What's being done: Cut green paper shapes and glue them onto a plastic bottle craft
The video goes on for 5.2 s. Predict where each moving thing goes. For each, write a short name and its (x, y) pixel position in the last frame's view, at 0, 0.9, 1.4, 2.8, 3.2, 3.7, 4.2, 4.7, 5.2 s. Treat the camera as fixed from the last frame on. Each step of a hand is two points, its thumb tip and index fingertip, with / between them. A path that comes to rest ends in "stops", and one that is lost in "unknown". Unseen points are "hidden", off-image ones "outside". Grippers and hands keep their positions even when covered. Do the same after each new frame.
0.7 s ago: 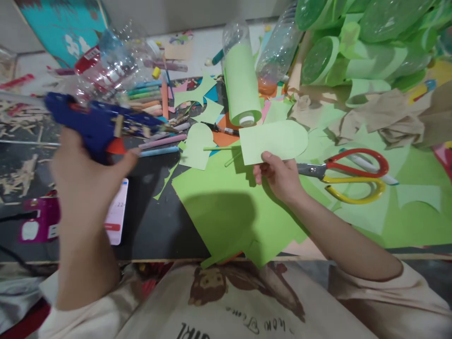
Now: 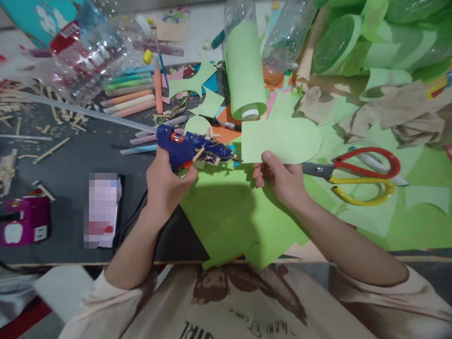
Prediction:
blue hot glue gun: (189, 148) (191, 149) (182, 143) (138, 131) (54, 153) (56, 155) stops
light green arch-shaped paper cutout: (280, 141) (280, 143) (275, 146) (273, 147) (277, 145) (280, 148) (287, 145) (273, 149) (267, 153)
thin green paper strip: (219, 152) (219, 152) (219, 152) (219, 152) (219, 152) (219, 152) (225, 143) (217, 156) (220, 156)
left hand: (190, 167)/(178, 143) (187, 166)/(177, 142) (181, 163)/(168, 142) (157, 155)/(133, 139) (82, 166)/(65, 169) (119, 134)/(125, 126) (213, 148)/(215, 152) (225, 155)/(215, 151) (228, 160)/(221, 150)
right hand: (262, 150)/(256, 169) (260, 153)/(253, 171) (257, 158)/(253, 176) (255, 160)/(256, 177) (258, 157)/(261, 165) (258, 162)/(267, 167) (263, 151)/(260, 163) (251, 156)/(245, 166) (243, 159)/(240, 173)

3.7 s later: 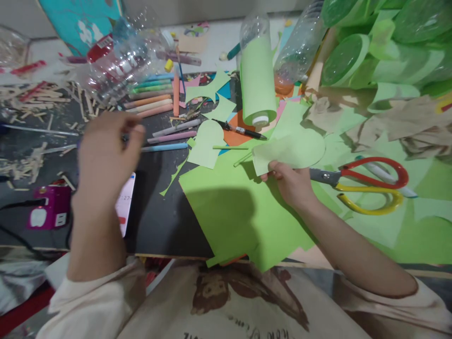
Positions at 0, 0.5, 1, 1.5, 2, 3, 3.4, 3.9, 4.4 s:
light green arch-shaped paper cutout: (288, 153) (295, 149) (282, 152) (275, 156) (274, 157) (271, 159) (269, 160) stops
thin green paper strip: (230, 147) (236, 145) (230, 155) (234, 156) (235, 158) (234, 159) stops
left hand: (142, 132)/(146, 125) (223, 150)/(225, 154) (236, 156)/(226, 152) (239, 161)/(231, 151) (241, 162)/(232, 154) (244, 164)/(231, 147) (245, 166)/(229, 148) (246, 171)/(230, 163) (246, 171)/(230, 165)
right hand: (266, 165)/(275, 170) (272, 154)/(268, 166) (260, 158)/(253, 168) (253, 160)/(248, 174) (251, 162)/(246, 166) (249, 162)/(246, 172) (247, 164)/(245, 176) (247, 167)/(244, 179) (243, 170)/(243, 184)

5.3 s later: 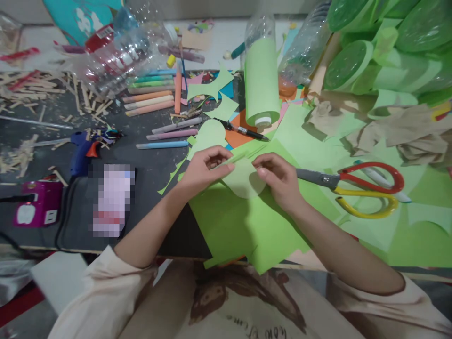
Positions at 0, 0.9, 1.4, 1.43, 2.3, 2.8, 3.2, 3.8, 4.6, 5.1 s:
light green arch-shaped paper cutout: (244, 178) (242, 189) (243, 189) (243, 189) (243, 188) (242, 189) (241, 193) (238, 192) (239, 196) (241, 195)
thin green paper strip: (242, 157) (248, 169) (247, 168) (247, 168) (249, 166) (249, 166) (246, 171) (242, 169) (240, 172) (244, 172)
left hand: (241, 165)/(228, 164) (248, 175)/(238, 173) (248, 172)/(238, 172) (248, 172)/(238, 172) (241, 169)/(232, 167) (244, 174)/(229, 160) (246, 176)/(243, 173) (240, 171)/(238, 169) (242, 174)/(242, 174) (244, 175)/(244, 169)
right hand: (256, 170)/(253, 168) (249, 170)/(251, 170) (246, 172)/(248, 171) (247, 172)/(248, 171) (253, 168)/(255, 167) (253, 169)/(254, 168) (249, 173)/(251, 173) (248, 175)/(250, 172) (245, 176)/(247, 173) (249, 174)/(253, 159)

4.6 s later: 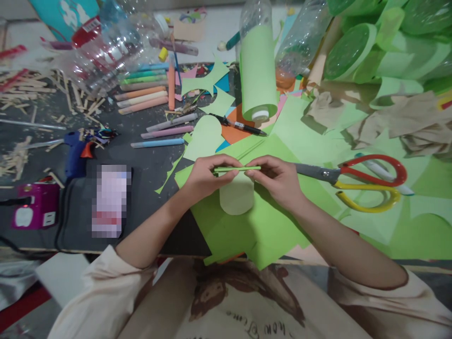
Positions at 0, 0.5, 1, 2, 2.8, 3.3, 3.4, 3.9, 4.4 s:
light green arch-shaped paper cutout: (237, 193) (238, 193) (238, 192) (241, 186) (243, 186) (240, 190) stops
thin green paper strip: (237, 169) (241, 169) (242, 168) (246, 162) (248, 162) (244, 167) (243, 166) (241, 168) (239, 166)
left hand: (239, 171)/(240, 171) (241, 172)/(241, 166) (240, 170)/(238, 169) (240, 164)/(230, 162) (210, 139)/(211, 153) (239, 170)/(234, 128) (239, 169)/(232, 126) (239, 173)/(241, 135) (240, 169)/(234, 124)
right hand: (242, 173)/(244, 170) (246, 171)/(250, 155) (247, 169)/(252, 153) (252, 164)/(260, 149) (253, 163)/(261, 149) (247, 169)/(246, 161) (245, 169)/(242, 167) stops

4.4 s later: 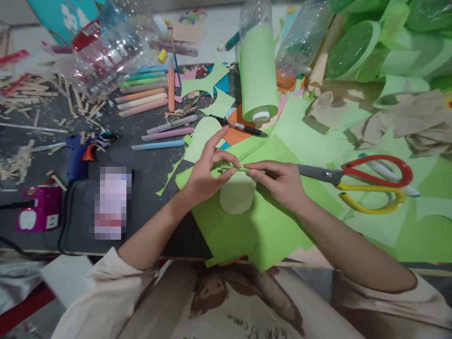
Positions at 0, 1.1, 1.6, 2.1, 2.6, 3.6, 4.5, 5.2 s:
light green arch-shaped paper cutout: (237, 192) (243, 191) (244, 186) (241, 187) (237, 191) (236, 195) (242, 187) (243, 198)
thin green paper strip: (239, 169) (244, 169) (247, 162) (244, 164) (242, 168) (238, 170) (244, 164) (239, 176)
left hand: (241, 171)/(234, 126) (236, 165)/(230, 169) (223, 151)/(215, 154) (222, 152)/(222, 132) (243, 173)/(243, 171) (241, 170)/(239, 174) (228, 157)/(225, 161) (232, 166)/(229, 176)
right hand: (244, 172)/(240, 170) (249, 169)/(245, 169) (254, 164)/(251, 163) (251, 167)/(248, 166) (248, 173)/(247, 168) (246, 172)/(245, 171) (252, 165)/(251, 164) (247, 175)/(245, 179)

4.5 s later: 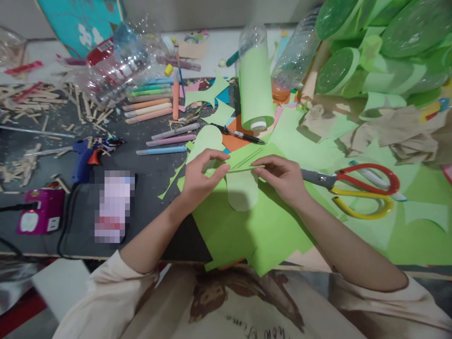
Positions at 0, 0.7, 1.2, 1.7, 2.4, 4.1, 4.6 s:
blue hot glue gun: (85, 153) (85, 153) (85, 153) (85, 153) (85, 153) (87, 145) (203, 143)
light green arch-shaped paper cutout: (242, 190) (243, 201) (248, 208) stops
light green arch-shaped paper cutout: (206, 140) (206, 140) (207, 139) (254, 161) (272, 157) (295, 158) (298, 158)
thin green paper strip: (244, 169) (239, 180) (235, 187) stops
left hand: (229, 162)/(226, 166) (232, 171)/(229, 180) (222, 160)/(224, 155) (239, 188)/(263, 186) (234, 179)/(245, 177) (104, 150)/(88, 155) (207, 164)/(193, 150)
right hand: (251, 170)/(251, 169) (246, 179)/(244, 184) (246, 177)/(239, 174) (272, 177)/(249, 187) (253, 167)/(262, 174) (271, 154)/(267, 187) (268, 155)/(265, 187)

